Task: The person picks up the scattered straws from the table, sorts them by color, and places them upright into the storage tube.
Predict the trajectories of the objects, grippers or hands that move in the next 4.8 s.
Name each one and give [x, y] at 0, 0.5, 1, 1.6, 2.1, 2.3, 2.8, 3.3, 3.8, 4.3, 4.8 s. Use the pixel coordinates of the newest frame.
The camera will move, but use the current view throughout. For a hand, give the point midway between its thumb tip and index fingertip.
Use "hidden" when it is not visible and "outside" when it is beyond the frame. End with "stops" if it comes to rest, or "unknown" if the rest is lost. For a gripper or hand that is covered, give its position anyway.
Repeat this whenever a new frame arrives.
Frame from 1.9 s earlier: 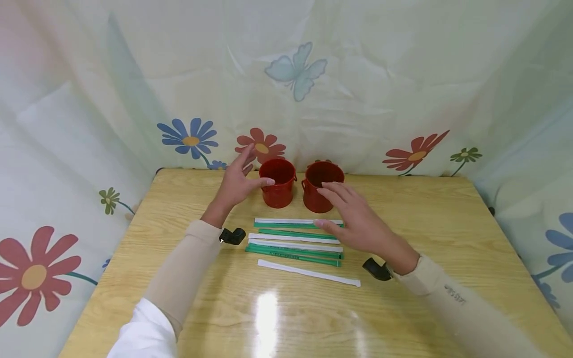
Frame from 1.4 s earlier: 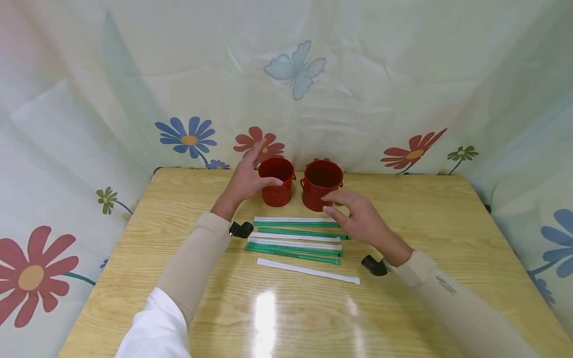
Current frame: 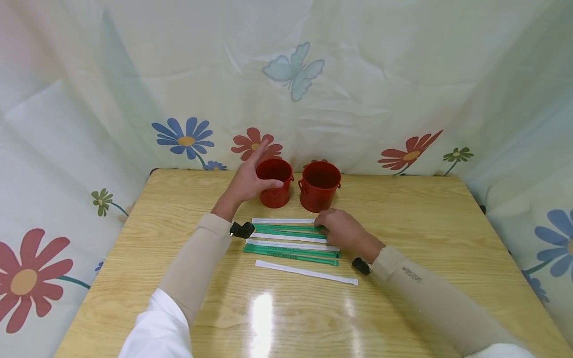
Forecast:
green wrapped straw: [295, 227] [297, 232] [306, 217] [313, 197] [312, 175] [309, 162] [304, 140] [296, 119] [288, 101] [279, 97] [268, 111]
right hand: [332, 231] [338, 235] [348, 230] [339, 222] [329, 206] [324, 199] [318, 180] [308, 163] [300, 147] [292, 141] [284, 148]

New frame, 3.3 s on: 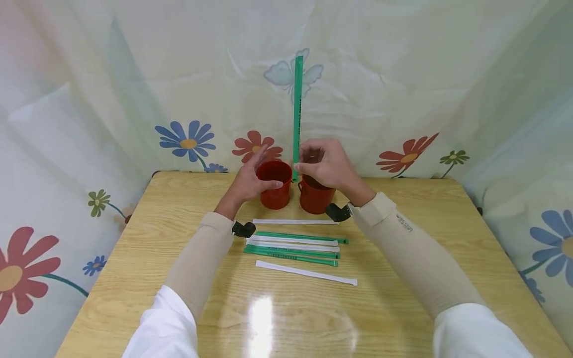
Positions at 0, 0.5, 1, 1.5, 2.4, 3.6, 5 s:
green wrapped straw: [297, 121] [289, 105] [280, 100] [270, 114] [263, 142] [263, 178] [263, 178]
right hand: [308, 165] [300, 149] [293, 143] [284, 150] [281, 172] [303, 187] [330, 242]

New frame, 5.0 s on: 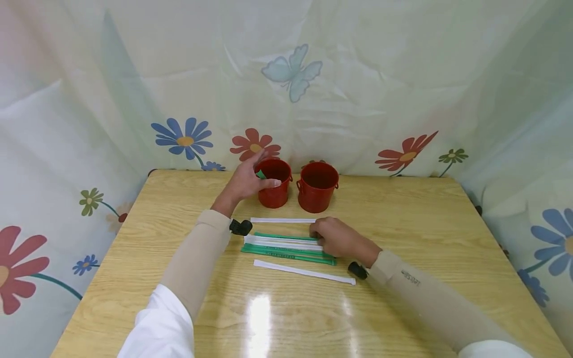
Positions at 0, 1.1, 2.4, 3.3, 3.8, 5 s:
green wrapped straw: [297, 238] [307, 183] [291, 126] [276, 128] [268, 159] [263, 174]
right hand: [329, 241] [323, 205] [297, 156] [284, 152] [280, 173] [312, 230]

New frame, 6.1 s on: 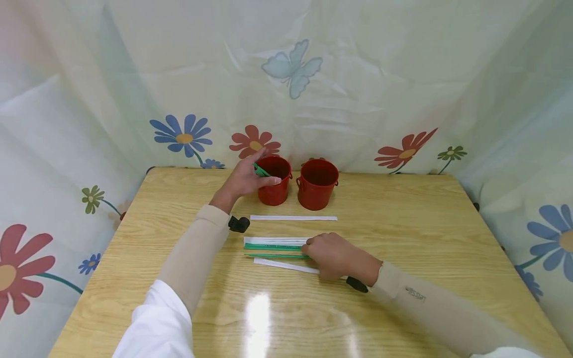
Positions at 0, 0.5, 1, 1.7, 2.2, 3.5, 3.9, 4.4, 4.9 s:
green wrapped straw: [292, 257] [296, 228] [306, 189] [301, 144] [288, 133] [253, 165] [261, 171] stops
right hand: [328, 262] [330, 242] [322, 216] [311, 177] [298, 163] [278, 170] [289, 174] [304, 205] [313, 250]

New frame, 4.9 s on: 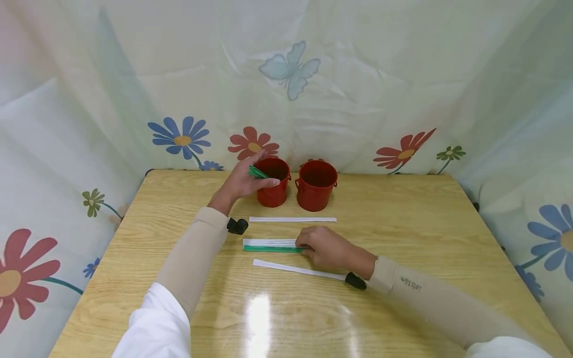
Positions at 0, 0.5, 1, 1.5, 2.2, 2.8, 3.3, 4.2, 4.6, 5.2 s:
green wrapped straw: [289, 250] [290, 258] [295, 242] [295, 203] [285, 155] [280, 138] [269, 153] [260, 167] [261, 171] [260, 174]
right hand: [312, 252] [319, 258] [328, 246] [318, 215] [297, 174] [288, 155] [281, 164] [279, 176] [281, 177] [290, 185]

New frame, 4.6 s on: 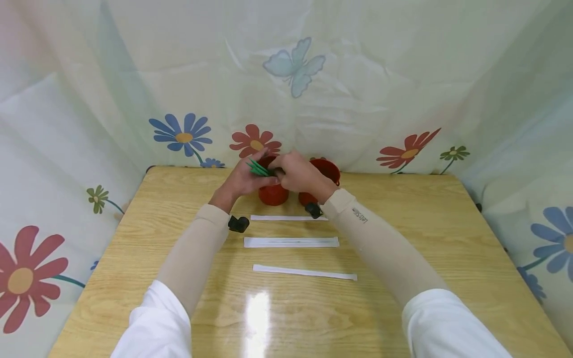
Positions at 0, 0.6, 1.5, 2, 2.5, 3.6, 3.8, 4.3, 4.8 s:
white wrapped straw: [304, 272] [304, 272] [304, 272] [304, 272] [304, 272] [321, 277] [327, 258] [347, 189] [347, 160]
left hand: [287, 163] [288, 163] [278, 172] [271, 187] [282, 205] [334, 169] stops
right hand: [283, 176] [293, 184] [322, 220] [335, 242] [338, 260] [361, 272] [365, 258] [363, 213] [357, 186]

